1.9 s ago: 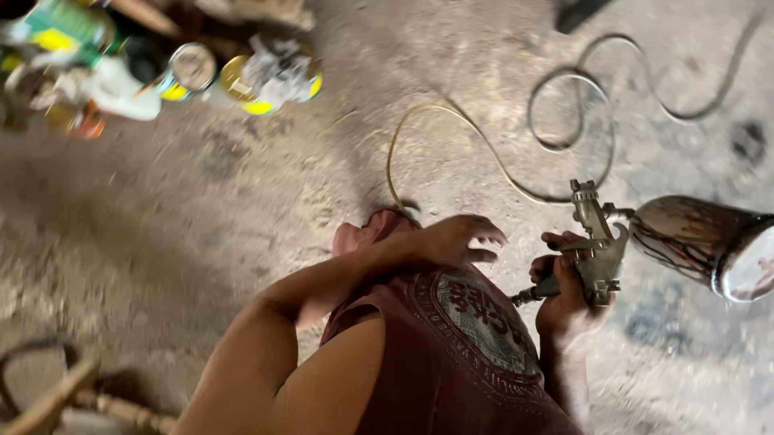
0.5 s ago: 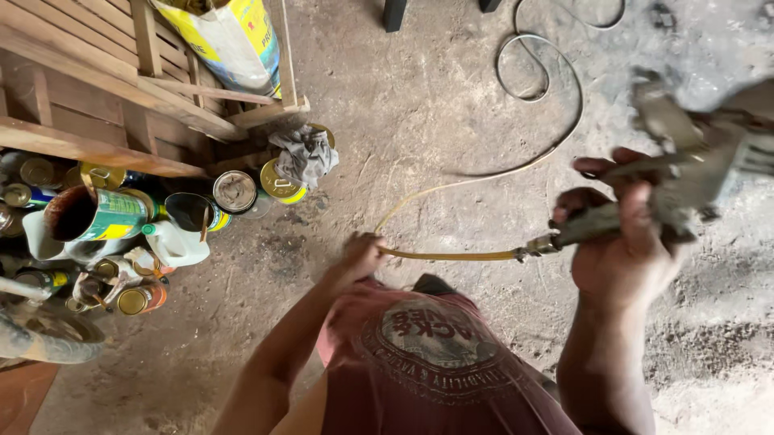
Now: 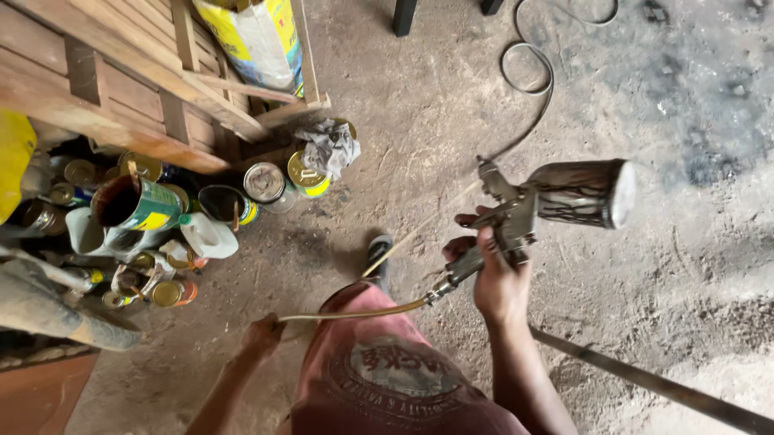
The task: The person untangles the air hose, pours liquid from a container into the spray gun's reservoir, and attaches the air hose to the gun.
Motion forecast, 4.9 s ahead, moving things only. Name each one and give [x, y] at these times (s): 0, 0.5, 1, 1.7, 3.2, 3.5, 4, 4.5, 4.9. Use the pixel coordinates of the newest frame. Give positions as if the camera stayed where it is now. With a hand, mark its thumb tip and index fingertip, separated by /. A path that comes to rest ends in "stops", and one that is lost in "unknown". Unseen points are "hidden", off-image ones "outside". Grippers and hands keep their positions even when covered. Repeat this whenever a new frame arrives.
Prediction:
metal spray gun with cup: [522, 208] [443, 247] [301, 306] [248, 323] [258, 239] [241, 238] [207, 244] [200, 245] [198, 242]
yellowish air hose: [417, 230] [375, 237] [309, 247] stops
round metal spray cup lid: [622, 193] [491, 241] [311, 290] [259, 300] [252, 220] [260, 180] stops
open green and yellow can: [226, 204] [226, 204] [226, 204] [226, 204] [226, 204] [226, 204] [226, 204] [241, 203] [249, 228]
wooden stir stick: [235, 214] [235, 214] [235, 214] [235, 214] [235, 214] [235, 214] [235, 214] [248, 223] [260, 230]
left hand: [293, 313]/[287, 316] [310, 330]/[305, 312] [286, 370]/[284, 364] [250, 345]/[257, 336] [263, 245]/[266, 246] [248, 249]/[252, 249] [217, 250]/[221, 250] [210, 250]/[214, 248] [208, 246]/[210, 244]
right hand: [494, 226]/[477, 220] [417, 272]/[424, 257] [295, 324]/[300, 310] [245, 339]/[248, 321] [253, 233]/[256, 207] [257, 186]/[270, 170] [247, 225]/[237, 210] [242, 221]/[241, 218] [260, 235]/[257, 230]

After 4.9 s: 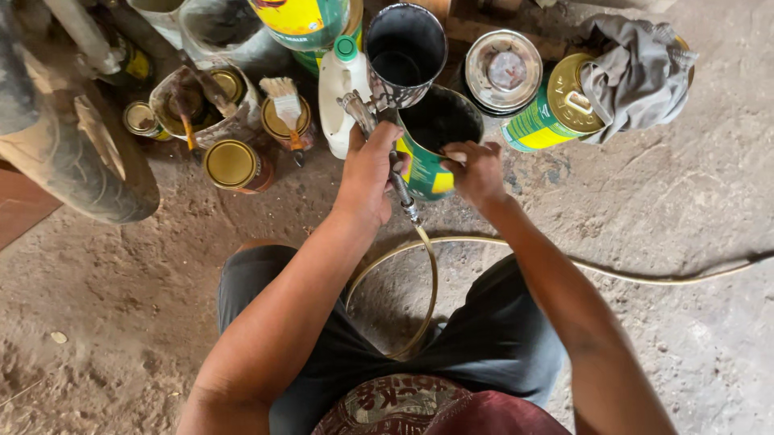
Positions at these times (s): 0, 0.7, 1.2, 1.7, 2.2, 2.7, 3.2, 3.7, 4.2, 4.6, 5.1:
metal spray gun with cup: [377, 103] [488, 148] [511, 174] [509, 175] [503, 171] [502, 169] [501, 168] [483, 137] [398, 95] [354, 84] [353, 80]
open green and yellow can: [438, 139] [650, 173] [677, 197] [668, 189] [661, 178] [659, 175] [657, 173] [636, 159] [474, 127] [421, 89] [406, 77]
wooden stir stick: [450, 155] [696, 218] [739, 240] [720, 226] [711, 209] [704, 202] [698, 200] [720, 185] [521, 151] [426, 112] [441, 65]
left hand: [397, 126]/[391, 126] [490, 173]/[480, 165] [510, 199]/[498, 182] [510, 196]/[495, 184] [507, 195]/[495, 181] [507, 190]/[494, 181] [506, 189]/[493, 180] [489, 158]/[477, 150] [406, 117]/[402, 108] [364, 106]/[362, 105] [364, 101]/[363, 105]
right hand: [442, 162]/[445, 151] [706, 222]/[666, 206] [771, 267]/[718, 231] [760, 247]/[712, 214] [757, 229]/[711, 203] [734, 225]/[710, 207] [752, 217]/[712, 205] [680, 201]/[678, 186] [496, 164]/[504, 145] [417, 119]/[422, 105] [425, 71]/[436, 79]

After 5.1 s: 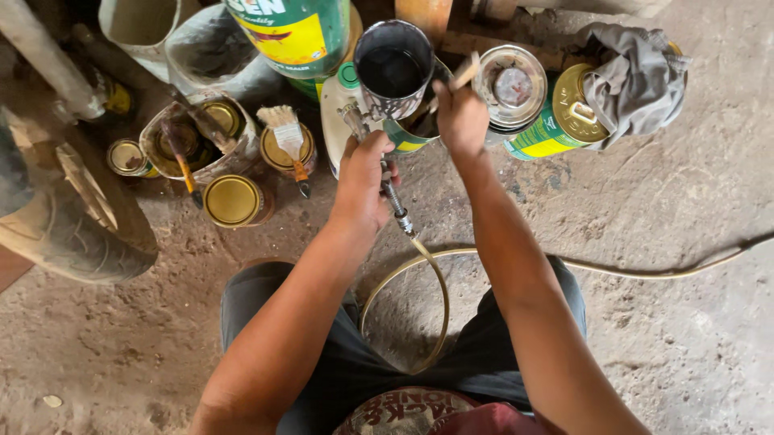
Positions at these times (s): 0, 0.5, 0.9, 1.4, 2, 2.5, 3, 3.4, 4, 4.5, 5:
metal spray gun with cup: [373, 116] [417, 131] [473, 149] [620, 227] hidden hidden hidden hidden hidden hidden hidden
yellowish air hose: [460, 251] [460, 251] [460, 251] [460, 251] [460, 251] [460, 251] hidden outside outside outside outside
round metal spray cup lid: [512, 86] [512, 79] [567, 121] outside hidden hidden hidden hidden hidden hidden hidden
wooden stir stick: [450, 87] [399, 45] stops
left hand: [386, 138]/[383, 139] [427, 157]/[418, 151] [478, 173]/[469, 159] [629, 267]/[616, 237] unknown
right hand: [432, 92]/[443, 99] [489, 86]/[523, 58] [534, 142]/[560, 89] outside unknown

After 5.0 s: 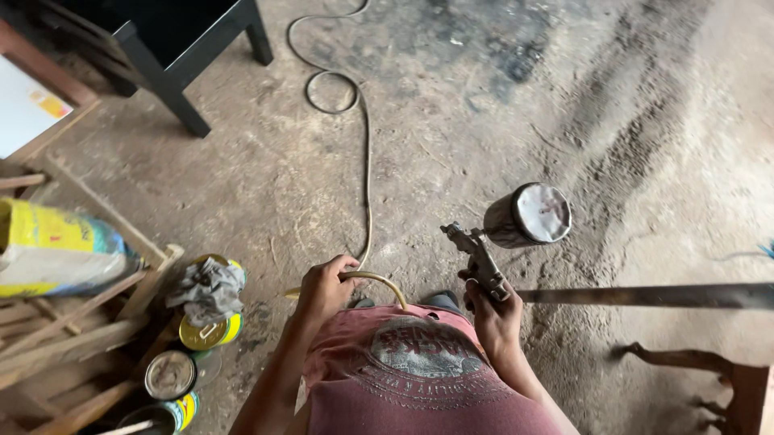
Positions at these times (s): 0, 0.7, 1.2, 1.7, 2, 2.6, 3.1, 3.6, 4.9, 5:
metal spray gun with cup: [486, 248] [443, 232] [456, 232] [450, 233] [451, 216] [456, 216] [459, 214] [453, 214] [403, 178] [391, 183]
yellowish air hose: [368, 236] [350, 231] [354, 228] [355, 229] [353, 227] [356, 227] [358, 220] [360, 215] [369, 240] [369, 240]
round metal spray cup lid: [543, 213] [498, 189] [521, 197] [518, 199] [526, 173] [535, 176] [537, 174] [529, 175] [462, 115] [434, 117]
left hand: [360, 279]/[355, 263] [340, 284]/[336, 270] [342, 281]/[344, 264] [340, 284]/[344, 266] [346, 279]/[347, 261] [352, 274]/[351, 257] [360, 272]/[355, 258] [361, 266]/[358, 253] [422, 265]/[418, 227] [422, 254]/[417, 223]
right hand: [470, 284]/[471, 269] [439, 271]/[436, 255] [451, 273]/[447, 258] [447, 272]/[443, 258] [447, 253]/[441, 237] [451, 252]/[444, 238] [453, 249]/[447, 236] [451, 251]/[446, 235] [401, 222]/[398, 211] [391, 219]/[394, 200]

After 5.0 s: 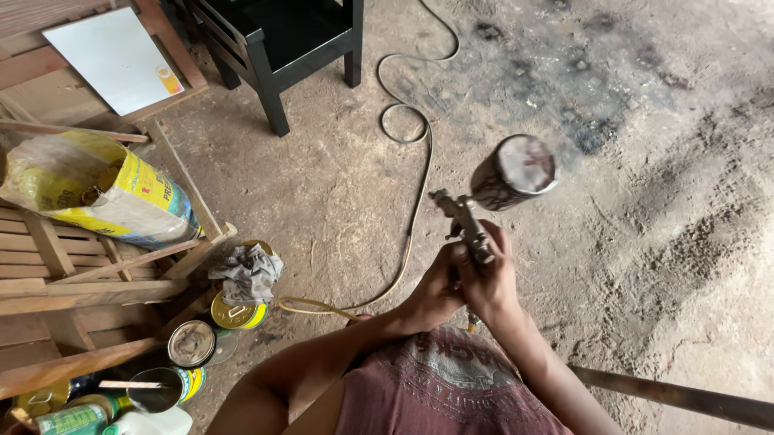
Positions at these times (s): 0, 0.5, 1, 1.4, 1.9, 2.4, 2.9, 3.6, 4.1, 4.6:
metal spray gun with cup: [468, 215] [381, 204] [432, 226] [456, 226] [510, 229] [588, 307] [537, 347] [529, 295] [506, 277] [496, 279]
round metal spray cup lid: [526, 164] [391, 160] [465, 215] [497, 216] [552, 212] [638, 286] [574, 326] [582, 280] [550, 253] [538, 259]
left hand: [481, 289]/[485, 259] [400, 236]/[391, 242] [429, 258]/[421, 271] [455, 254]/[441, 269] [508, 261]/[494, 271] [584, 342]/[571, 354] [535, 389]/[524, 403] [522, 336]/[513, 352] [502, 318]/[491, 339] [493, 325]/[481, 344]
right hand: [462, 248]/[466, 232] [635, 429]/[617, 346] [682, 358]/[718, 354] outside outside outside outside outside outside outside

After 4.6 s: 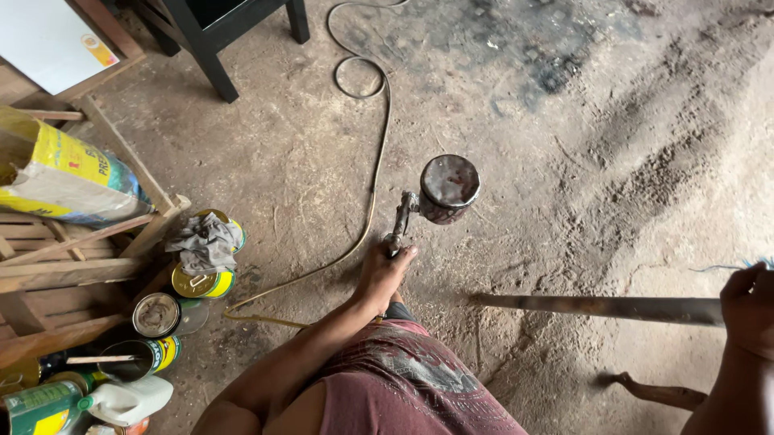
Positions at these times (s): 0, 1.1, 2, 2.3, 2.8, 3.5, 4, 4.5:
metal spray gun with cup: [411, 205] [396, 207] [346, 100] [383, 57] outside outside outside outside
round metal spray cup lid: [450, 180] [434, 175] [363, 56] [407, 20] outside outside outside outside
left hand: [411, 250]/[400, 270] [401, 242]/[391, 261] [363, 132]/[360, 149] [400, 89]/[395, 107] [409, 30]/[405, 48] outside/[397, 11] [401, 5]/[397, 11] [415, 6]/[411, 16]
right hand: [764, 281]/[751, 299] [741, 270]/[745, 278] [516, 160]/[518, 131] [673, 87]/[630, 56] [555, 17]/[547, 12] outside outside outside

